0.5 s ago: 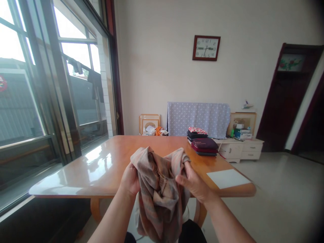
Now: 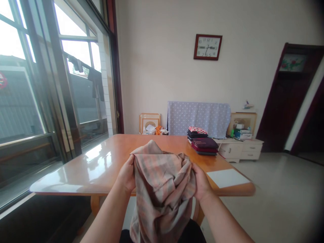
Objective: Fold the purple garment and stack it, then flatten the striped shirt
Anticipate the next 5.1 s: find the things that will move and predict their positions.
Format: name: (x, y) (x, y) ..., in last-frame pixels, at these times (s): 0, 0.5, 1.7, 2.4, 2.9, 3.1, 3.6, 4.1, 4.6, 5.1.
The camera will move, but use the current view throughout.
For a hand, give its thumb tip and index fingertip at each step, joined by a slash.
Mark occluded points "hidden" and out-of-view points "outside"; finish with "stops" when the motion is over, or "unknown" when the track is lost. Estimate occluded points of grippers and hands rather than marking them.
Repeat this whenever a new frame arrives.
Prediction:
striped shirt: (162, 190) (175, 191) (167, 182) (170, 184) (168, 186) (166, 185) (176, 195) (180, 216) (161, 198) (169, 201)
left hand: (138, 154)/(146, 154) (156, 163)/(155, 154) (122, 160)/(122, 159) (120, 163)/(117, 164) (121, 164)/(117, 164) (122, 164)/(119, 164) (149, 162)/(154, 166) (170, 172)/(172, 168) (152, 160)/(157, 160) (154, 161)/(162, 166)
right hand: (186, 164)/(181, 162) (198, 155)/(189, 154) (214, 152)/(211, 150) (220, 154)/(216, 152) (217, 154)/(214, 152) (215, 154)/(213, 151) (205, 157)/(198, 157) (165, 199)/(158, 177) (178, 184)/(176, 171) (191, 162)/(184, 161)

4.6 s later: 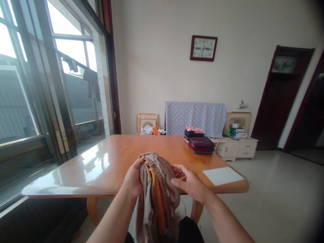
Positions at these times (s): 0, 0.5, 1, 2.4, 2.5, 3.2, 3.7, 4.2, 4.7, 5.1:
striped shirt: (157, 197) (165, 200) (171, 199) (175, 197) (170, 197) (169, 190) (171, 206) (156, 198) (163, 199) (169, 202)
left hand: (148, 159)/(153, 159) (150, 161)/(159, 166) (163, 175)/(162, 164) (164, 170)/(165, 168) (157, 166)/(157, 165) (134, 157)/(132, 152) (168, 177)/(171, 174) (150, 164)/(158, 165) (150, 163)/(150, 169) (163, 168)/(166, 168)
right hand: (173, 182)/(172, 170) (186, 161)/(180, 160) (186, 159)/(176, 162) (185, 159)/(177, 157) (185, 159)/(178, 156) (194, 154)/(190, 152) (177, 159)/(168, 156) (167, 175)/(163, 176) (185, 156)/(186, 160) (178, 157)/(174, 158)

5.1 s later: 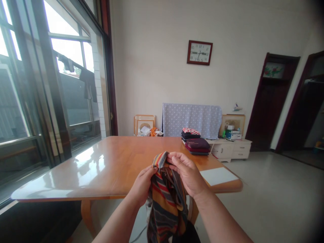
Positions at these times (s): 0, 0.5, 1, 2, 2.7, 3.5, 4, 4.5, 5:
striped shirt: (166, 201) (157, 202) (164, 196) (169, 197) (159, 174) (151, 168) (156, 175) (149, 170) (146, 168)
left hand: (160, 169)/(163, 169) (151, 163)/(160, 167) (143, 159)/(151, 162) (154, 166)/(152, 165) (142, 155)/(142, 159) (138, 142)/(140, 145) (152, 168)/(146, 167) (135, 146)/(135, 148) (123, 136)/(122, 136)
right hand: (175, 158)/(171, 158) (165, 177)/(169, 180) (188, 154)/(186, 154) (178, 154)/(173, 155) (185, 130)/(185, 129) (178, 147)/(180, 146) (186, 155)/(185, 154) (179, 158)/(180, 159) (179, 140)/(181, 141)

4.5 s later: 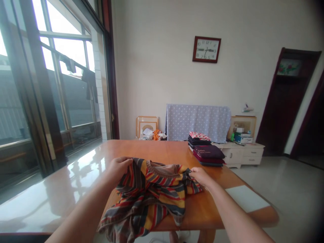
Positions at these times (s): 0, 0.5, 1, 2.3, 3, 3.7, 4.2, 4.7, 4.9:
striped shirt: (151, 192) (148, 187) (150, 195) (146, 187) (147, 186) (143, 170) (142, 172) (145, 174) (144, 174)
left hand: (134, 160)/(134, 162) (119, 146)/(118, 146) (136, 180)/(127, 183) (127, 163)/(124, 148) (121, 171)/(121, 172) (143, 169)/(140, 170) (128, 162)/(127, 163) (94, 183)/(86, 181) (101, 184)/(97, 179)
right hand: (190, 174)/(191, 174) (189, 151)/(191, 152) (183, 160)/(181, 162) (180, 166)/(179, 156) (186, 160)/(182, 161) (172, 163)/(173, 166) (164, 173)/(165, 176) (189, 176)/(189, 173) (177, 173)/(175, 169)

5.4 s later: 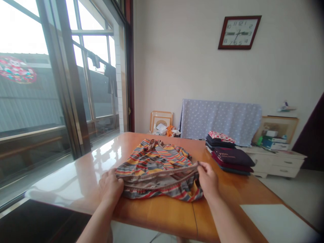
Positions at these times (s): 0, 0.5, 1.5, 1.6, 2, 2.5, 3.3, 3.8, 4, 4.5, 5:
striped shirt: (158, 169) (165, 171) (161, 171) (161, 171) (167, 163) (170, 193) (164, 139) (163, 163) (163, 161) (161, 168) (162, 175)
left hand: (118, 178)/(116, 170) (121, 181)/(121, 170) (120, 184)/(121, 177) (119, 182)/(119, 177) (104, 154)/(111, 150) (108, 162)/(115, 153) (119, 144)/(116, 137) (121, 180)/(124, 171) (117, 178)/(119, 173) (103, 183)/(103, 179) (115, 189)/(113, 181)
right hand: (200, 166)/(199, 164) (222, 181)/(221, 180) (214, 196)/(212, 190) (215, 193)/(215, 189) (239, 162)/(223, 168) unknown

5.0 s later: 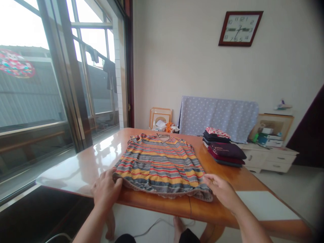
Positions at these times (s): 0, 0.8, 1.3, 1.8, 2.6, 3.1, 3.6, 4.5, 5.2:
striped shirt: (161, 165) (162, 166) (164, 165) (161, 158) (161, 152) (161, 161) (161, 147) (160, 165) (157, 165)
left hand: (118, 177)/(116, 170) (132, 171)/(127, 171) (132, 159)/(131, 164) (128, 162)/(128, 161) (109, 161)/(111, 158) (122, 159)/(123, 158) (113, 153)/(110, 148) (132, 177)/(134, 171) (147, 190)/(151, 189)
right hand: (205, 181)/(204, 178) (193, 171)/(191, 166) (194, 160)/(194, 163) (191, 160)/(190, 160) (205, 166)/(205, 164) (198, 164)/(197, 164) (206, 157)/(208, 154) (207, 182)/(204, 179) (197, 196)/(194, 196)

